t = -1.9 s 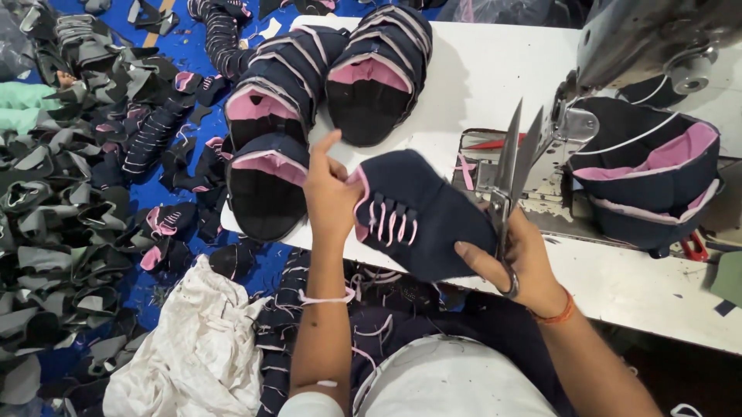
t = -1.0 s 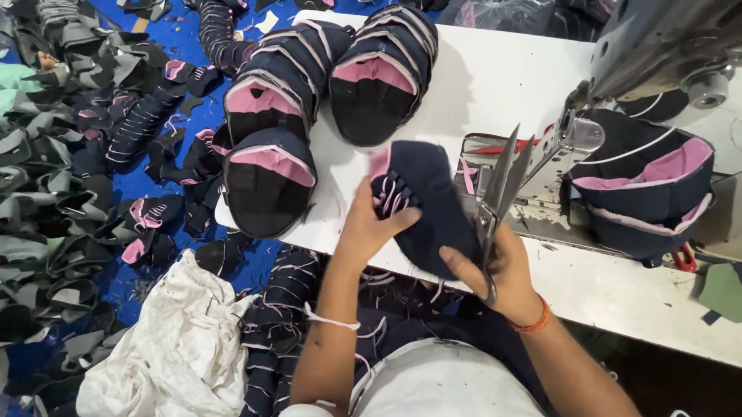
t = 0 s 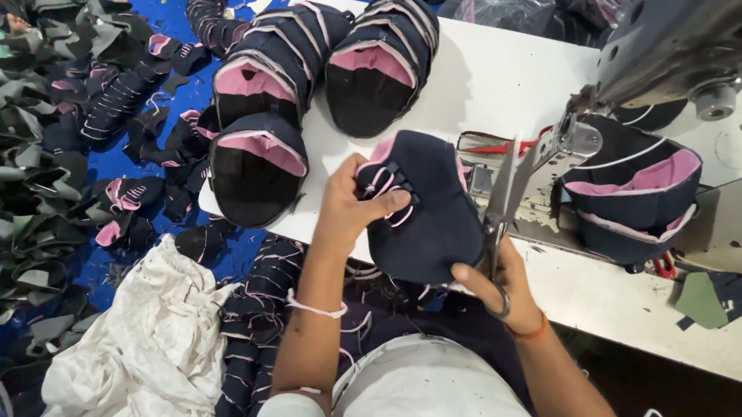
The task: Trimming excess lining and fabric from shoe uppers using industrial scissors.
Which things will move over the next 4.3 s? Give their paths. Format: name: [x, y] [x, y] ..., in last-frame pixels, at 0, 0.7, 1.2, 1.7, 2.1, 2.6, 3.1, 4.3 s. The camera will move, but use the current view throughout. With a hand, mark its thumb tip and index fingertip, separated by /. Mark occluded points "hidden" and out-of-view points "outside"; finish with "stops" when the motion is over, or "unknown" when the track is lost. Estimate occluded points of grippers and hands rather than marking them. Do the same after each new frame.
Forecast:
large metal scissors: [495, 226] [473, 260] [472, 261] [494, 235] [510, 219] [494, 233] [491, 246] [480, 250]
navy shoe upper with pink lining: [420, 208] [397, 211] [393, 213] [386, 205] [433, 197] [407, 191] [406, 199] [393, 210]
left hand: [407, 196]/[384, 180] [396, 197]/[373, 143] [392, 198]/[368, 148] [379, 194]/[348, 168] [411, 232]/[376, 157] [393, 233]/[364, 169] [385, 243]/[363, 175] [371, 249]/[356, 184]
right hand: [458, 272]/[463, 232] [470, 312]/[450, 276] [460, 308]/[454, 283] [457, 277]/[463, 260] [467, 246]/[470, 220] [489, 287]/[462, 244] [472, 290]/[470, 273] [476, 303]/[465, 280]

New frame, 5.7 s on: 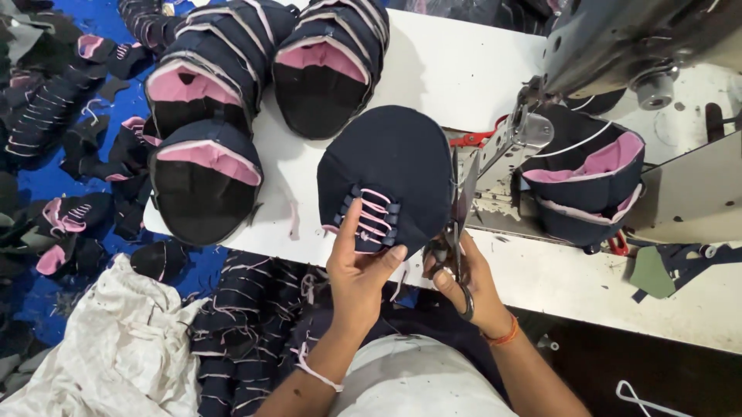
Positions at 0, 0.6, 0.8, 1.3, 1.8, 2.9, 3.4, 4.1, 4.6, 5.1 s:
large metal scissors: [454, 234] [439, 245] [441, 247] [443, 246] [457, 234] [466, 231] [452, 227] [470, 216] [443, 235] [465, 206]
navy shoe upper with pink lining: [386, 183] [365, 184] [367, 186] [370, 189] [380, 194] [388, 198] [376, 219] [332, 265] outside [129, 226]
left hand: [402, 250]/[364, 201] [396, 250]/[349, 209] [398, 252]/[352, 211] [400, 254]/[353, 215] [402, 258]/[364, 220] [400, 264]/[369, 223] [375, 259]/[348, 196] [310, 222]/[309, 177] [57, 318]/[10, 331] [151, 269]/[142, 264]
right hand: [434, 278]/[432, 239] [413, 274]/[443, 243] [415, 278]/[437, 249] [421, 272]/[432, 258] [432, 282]/[437, 243] [439, 273]/[448, 257] [456, 264]/[438, 261] [429, 271]/[432, 228] [431, 262]/[438, 241] [449, 241]/[451, 222]

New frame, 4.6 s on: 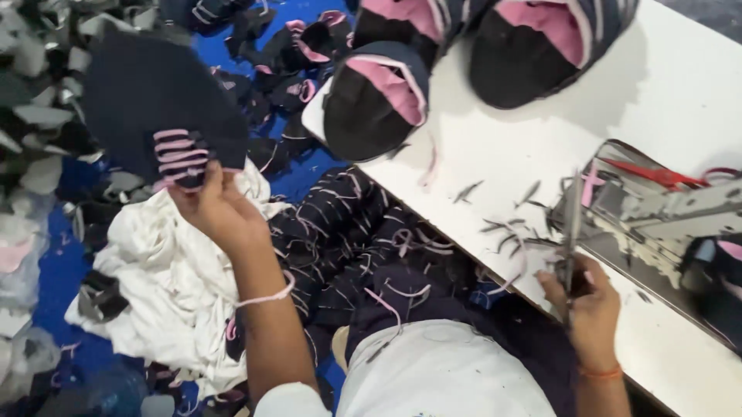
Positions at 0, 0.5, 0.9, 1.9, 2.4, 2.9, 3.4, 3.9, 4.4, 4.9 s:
large metal scissors: [568, 255] [610, 237] [594, 244] [624, 179] [629, 196] [534, 309] [529, 283] [522, 291] [530, 292] [527, 285]
navy shoe upper with pink lining: [165, 110] [277, 124] hidden hidden hidden hidden hidden hidden hidden hidden
navy shoe upper with pink lining: [374, 102] [374, 102] [393, 116] [549, 240] [512, 229] [487, 140] [526, 175] [503, 185] [505, 192] [473, 189]
left hand: [224, 168]/[193, 163] [278, 167]/[273, 160] [341, 66]/[319, 48] [539, 197]/[563, 158] [543, 152]/[552, 141] [494, 57]/[544, 16] [491, 76]/[549, 38] [508, 99]/[557, 72] [531, 121]/[593, 96] [521, 114]/[564, 106]
right hand: [541, 275]/[558, 259] [573, 264]/[582, 247] [564, 266]/[574, 248] [581, 201]/[612, 180] [559, 219]/[585, 203] [568, 358]/[502, 312] [548, 337]/[501, 308] [525, 351]/[498, 322] [539, 355]/[505, 321] [520, 346]/[505, 321]

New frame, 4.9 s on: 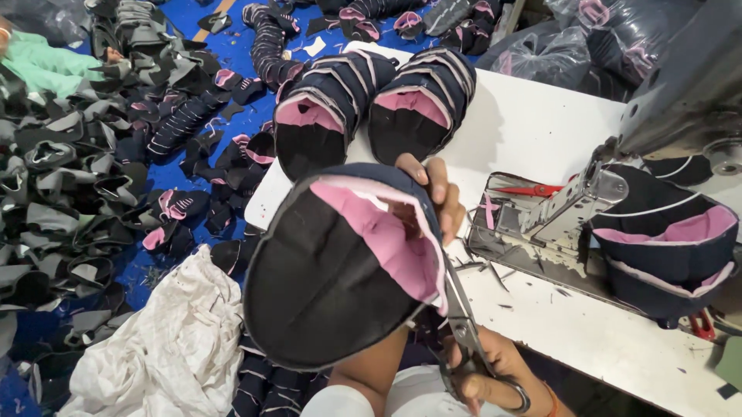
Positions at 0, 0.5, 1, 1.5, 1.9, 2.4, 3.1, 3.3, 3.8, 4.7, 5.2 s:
large metal scissors: [463, 327] [458, 331] [457, 335] [460, 332] [457, 337] [454, 339] [450, 335] [456, 342] [468, 332] [479, 330] [488, 332]
navy shoe upper with pink lining: [343, 266] [337, 260] [338, 260] [337, 254] [316, 275] [316, 258] [328, 259] [330, 261] [344, 270] [373, 249] [375, 243]
left hand: [394, 192]/[420, 180] [400, 206]/[420, 185] [407, 219]/[429, 210] [431, 250]/[445, 236] [380, 211]/[402, 193] [392, 211]/[410, 197] [407, 221]/[428, 214] [409, 222]/[432, 216] [423, 228]/[448, 230] [447, 245]/[475, 251] [452, 247]/[467, 277]
right hand: [467, 389]/[455, 367] [502, 381]/[441, 362] [474, 388]/[449, 364] [492, 394]/[453, 368] [485, 395]/[452, 374] [487, 397]/[452, 374] [496, 391]/[448, 367] [501, 391]/[443, 370] [491, 386]/[456, 361] [541, 361]/[465, 366] [545, 383]/[472, 364]

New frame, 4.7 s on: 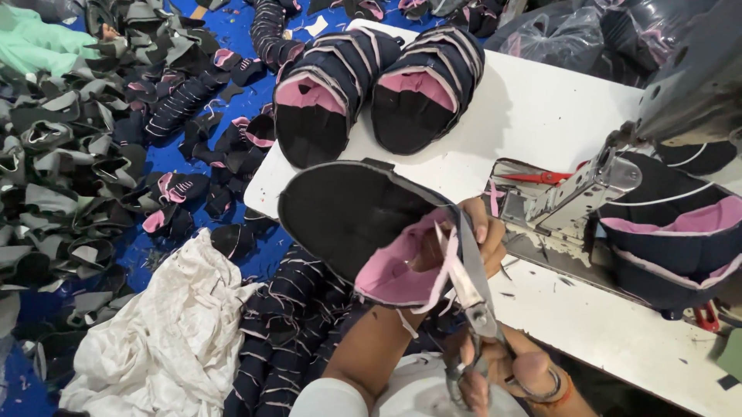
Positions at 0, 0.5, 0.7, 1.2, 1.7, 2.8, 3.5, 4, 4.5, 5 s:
large metal scissors: [479, 317] [490, 320] [495, 298] [500, 306] [505, 316] [595, 255] [533, 275] [499, 309] stops
navy shoe upper with pink lining: [373, 235] [375, 229] [379, 219] [386, 220] [389, 226] [471, 261] [445, 209] [431, 214] [422, 216] [422, 220]
left hand: [449, 231]/[478, 238] [453, 234]/[468, 264] [454, 234]/[475, 257] [453, 242]/[465, 252] [460, 240]/[480, 255] [427, 207]/[419, 190] [439, 228]/[399, 165] [431, 224]/[391, 160] [431, 233]/[388, 164] [433, 239]/[392, 166]
right hand: [541, 349]/[464, 353] [547, 372]/[473, 351] [536, 348]/[476, 345] [552, 354]/[488, 354] [576, 364]/[493, 365] [514, 298]/[532, 267] [534, 325]/[503, 284] [499, 363]/[475, 330] [503, 367]/[479, 327] [472, 347]/[480, 339]

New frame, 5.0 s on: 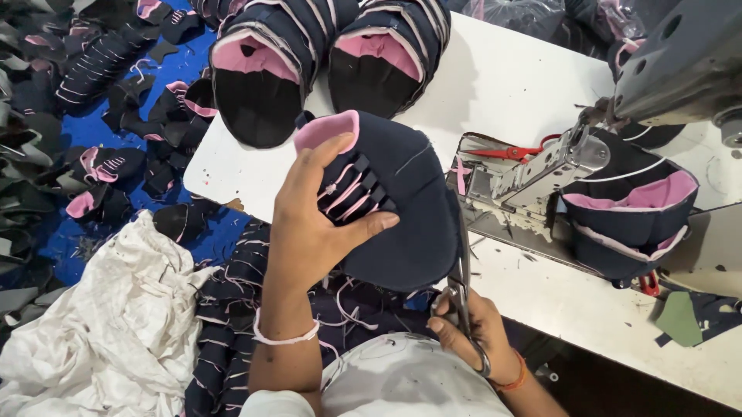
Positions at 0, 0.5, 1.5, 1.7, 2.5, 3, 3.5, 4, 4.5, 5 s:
large metal scissors: [459, 284] [466, 277] [462, 276] [463, 279] [463, 280] [455, 287] [462, 275] [465, 277] stops
navy shoe upper with pink lining: [383, 200] [376, 213] [376, 210] [376, 214] [371, 214] [379, 214] [374, 214] [380, 219] stops
left hand: [395, 219]/[347, 139] [391, 234]/[348, 146] [390, 232]/[351, 151] [391, 235]/[352, 153] [388, 234]/[347, 155] [394, 236]/[349, 153] [391, 231]/[350, 154] [397, 235]/[356, 156] stops
right hand: [434, 323]/[441, 314] [440, 326]/[439, 299] [440, 317]/[444, 296] [436, 324]/[443, 297] [431, 314]/[443, 292] [427, 297]/[437, 290] [433, 300]/[446, 288] [434, 299]/[441, 277] [434, 295]/[447, 283] [439, 293]/[459, 280]

